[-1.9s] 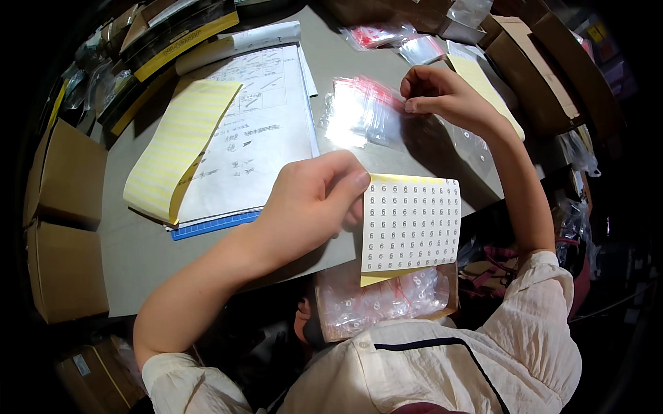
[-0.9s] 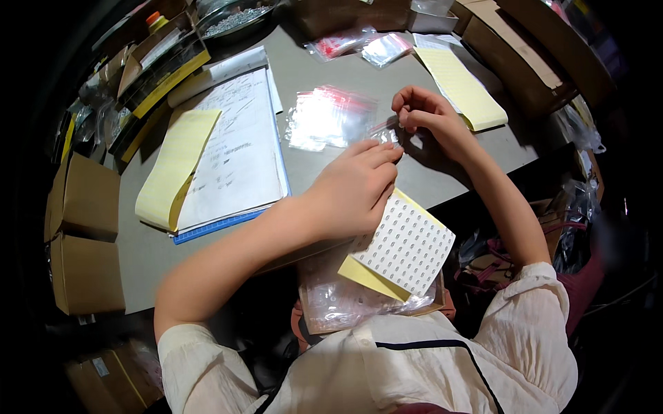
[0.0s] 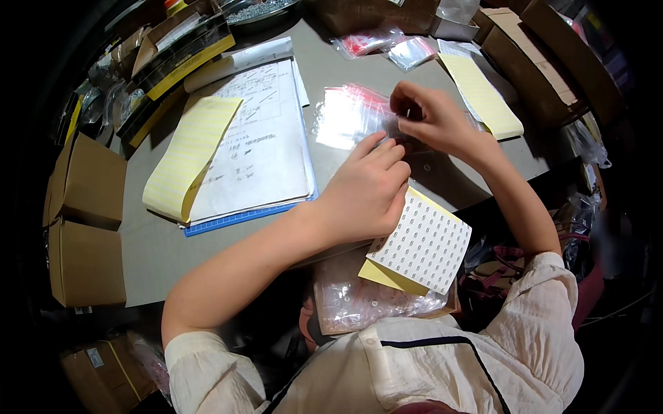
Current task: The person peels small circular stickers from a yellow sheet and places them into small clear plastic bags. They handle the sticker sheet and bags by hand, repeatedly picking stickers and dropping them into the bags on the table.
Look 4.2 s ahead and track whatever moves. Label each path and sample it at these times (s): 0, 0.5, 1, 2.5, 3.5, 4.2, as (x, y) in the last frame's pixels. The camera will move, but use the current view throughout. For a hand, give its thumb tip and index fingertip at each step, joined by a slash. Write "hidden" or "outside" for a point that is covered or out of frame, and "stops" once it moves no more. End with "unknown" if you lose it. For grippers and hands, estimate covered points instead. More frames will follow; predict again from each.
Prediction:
white number sticker sheet with yellow backing: (420, 241) (416, 237) (414, 239) (409, 252) (292, 134) (395, 192)
small clear zip bag: (381, 119) (397, 125) (402, 126) (423, 131) hidden hidden
left hand: (399, 186)/(397, 181) (396, 179)/(395, 169) (391, 181)/(392, 173) (399, 196)/(403, 190) (237, 63)/(248, 60) (396, 154)/(387, 147)
right hand: (401, 120)/(400, 108) (409, 115)/(410, 107) (416, 122)/(426, 100) (492, 118)/(492, 104) (414, 289)/(406, 269) (435, 188)/(436, 156)

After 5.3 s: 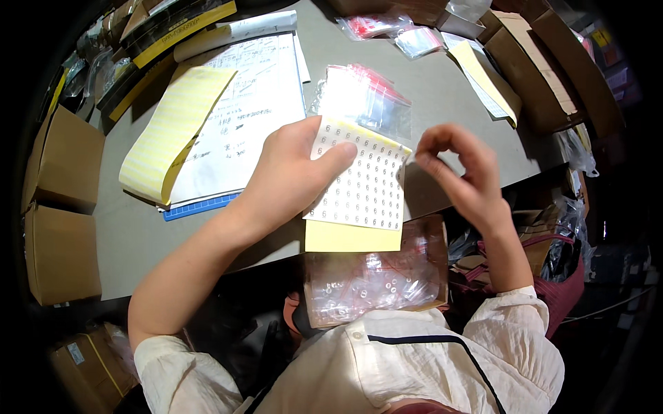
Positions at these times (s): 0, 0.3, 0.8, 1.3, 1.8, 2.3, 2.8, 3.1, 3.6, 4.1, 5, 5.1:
white number sticker sheet with yellow backing: (357, 183) (364, 188) (366, 181) (361, 187) (368, 177) (367, 179) (370, 180) (348, 126) (332, 112) (359, 161) (350, 145) (352, 145)
small clear zip bag: (392, 116) (385, 112) (417, 115) (417, 115) (417, 115) (417, 115) (417, 115) (417, 112) (353, 236) hidden hidden hidden
left hand: (353, 152)/(350, 141) (359, 158)/(354, 150) (359, 153)/(358, 142) (354, 150)/(356, 138) (356, 145)/(362, 141) (359, 149)/(359, 141) (358, 149)/(356, 144) (315, 86)/(324, 85) (267, 68)/(283, 64) (310, 78)/(334, 79) (326, 89)/(339, 86) (329, 90)/(343, 84)
right hand: (422, 157)/(422, 145) (406, 112)/(406, 98) (425, 142)/(430, 132) (422, 160)/(420, 148) (416, 123)/(416, 116) (430, 129)/(431, 119) (423, 108)/(435, 99) (434, 121)/(430, 95) (418, 295)/(412, 208) (357, 273)/(353, 256) (344, 272)/(351, 258) (339, 268)/(341, 255)

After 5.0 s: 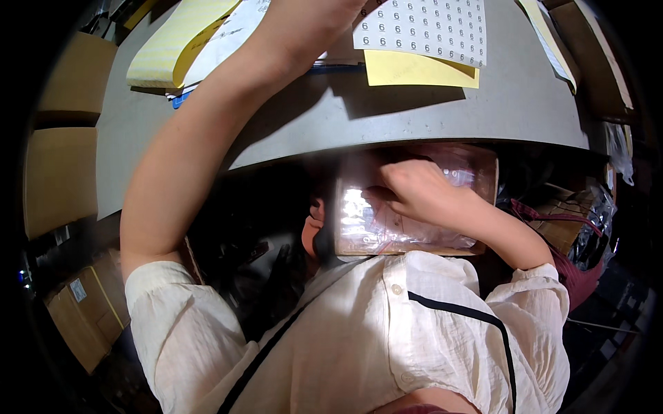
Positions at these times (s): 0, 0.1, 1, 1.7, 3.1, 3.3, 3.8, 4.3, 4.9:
white number sticker sheet with yellow backing: (423, 36) (425, 37) (417, 19) (467, 88) (423, 113) (419, 110) (429, 108) (435, 105) (430, 103)
small clear zip bag: hidden hidden (502, 73) (523, 38) (523, 38) (523, 38) (485, 52) (495, 62) (505, 73)
left hand: outside outside outside (447, 45)/(436, 35) (414, 71)/(407, 63) (413, 63)/(409, 54) (430, 66)/(422, 62) (426, 55)/(421, 52) (419, 53)/(413, 53)
right hand: (379, 194)/(388, 180) (374, 188)/(379, 174) (504, 79)/(508, 47) (509, 92)/(523, 45) (478, 96)/(487, 80) (478, 97)/(482, 78) (494, 65)/(494, 61) (454, 23)/(456, 11) (510, 48)/(520, 48)

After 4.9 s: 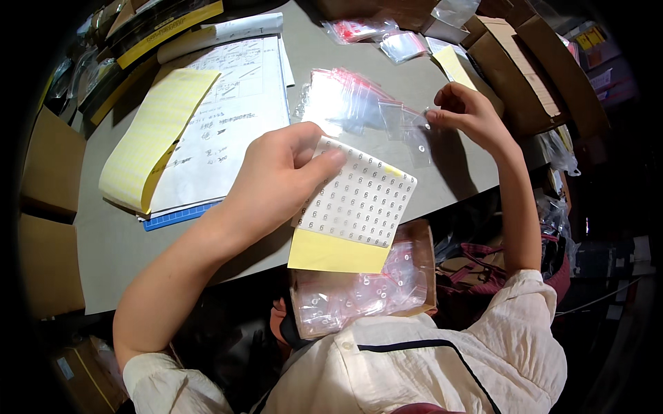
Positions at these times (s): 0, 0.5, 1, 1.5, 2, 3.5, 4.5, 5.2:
white number sticker sheet with yellow backing: (352, 204) (346, 211) (344, 210) (346, 209) (352, 212) (351, 213) (358, 211) (352, 219)
left hand: (337, 161)/(334, 159) (338, 165)/(318, 170) (333, 161)/(320, 166) (335, 160)/(322, 163) (333, 161)/(332, 161) (336, 152)/(322, 161) (331, 152)/(321, 159) (329, 150)/(316, 167)
right hand: (426, 117)/(437, 110) (383, 173)/(382, 154) (425, 127)/(425, 127) (419, 125)/(421, 127) (409, 122)/(408, 114) (382, 107)/(391, 107) (367, 144)/(368, 127) (372, 161)/(366, 139)

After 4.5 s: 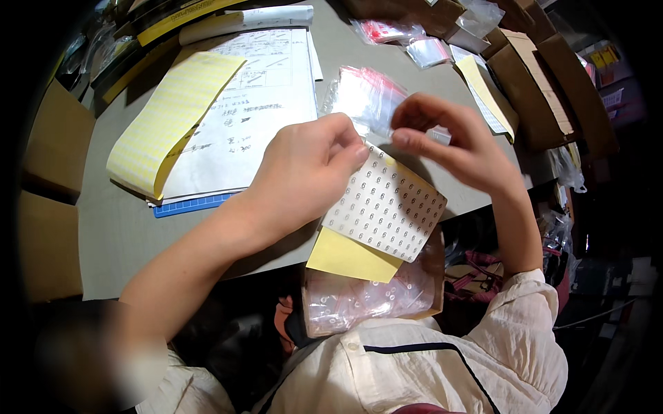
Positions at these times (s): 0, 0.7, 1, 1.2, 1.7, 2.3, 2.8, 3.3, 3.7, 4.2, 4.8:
white number sticker sheet with yellow backing: (380, 212) (373, 219) (374, 218) (375, 218) (375, 218) (369, 195) (362, 210) (356, 195) (360, 198) (365, 199) (368, 200)
small clear zip bag: hidden (392, 111) (392, 112) (419, 117) (450, 115) (450, 115) (450, 115) (450, 115) hidden hidden hidden
small clear zip bag: hidden hidden hidden hidden hidden (413, 109) (413, 109) (413, 109) (423, 108) (430, 111) (440, 115)
left hand: (358, 151)/(346, 156) (356, 148)/(341, 165) (359, 148)/(345, 162) (358, 148)/(344, 161) (357, 149)/(344, 161) (348, 123)/(342, 137) (363, 161)/(363, 151) (348, 144)/(342, 142) (354, 146)/(348, 141) (358, 151)/(351, 141) (368, 172)/(363, 142)
right hand: (395, 146)/(395, 129) (399, 163)/(397, 141) (405, 111)/(409, 111) (424, 116)/(438, 115) (411, 110)/(408, 99) (427, 183)/(424, 159) (417, 176)/(417, 160) (437, 163)/(432, 150) (426, 107)/(435, 102) (407, 104)/(412, 92) (403, 184)/(397, 151)

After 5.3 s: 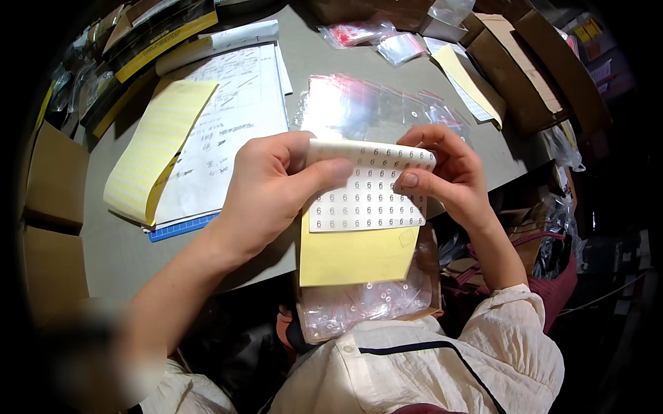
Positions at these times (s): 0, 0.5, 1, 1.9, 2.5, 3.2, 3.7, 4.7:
white number sticker sheet with yellow backing: (364, 207) (345, 210) (335, 216) (338, 207) (338, 218) (333, 214) (347, 205) (347, 212)
small clear zip bag: (391, 103) (391, 103) (391, 103) (405, 103) (402, 102) (402, 102) hidden hidden
left hand: (345, 168)/(342, 171) (336, 171)/(334, 168) (326, 170)/(321, 163) (331, 158)/(326, 150) (334, 165)/(318, 163) (326, 162)/(314, 160) (328, 152)/(321, 155) (325, 156)/(310, 162)
right hand: (405, 178)/(402, 145) (391, 188)/(393, 180) (386, 178)/(384, 169) (408, 99)/(420, 81) (378, 170)/(376, 153) (383, 180)/(377, 171) (395, 93)/(405, 89) (384, 151)/(389, 141)

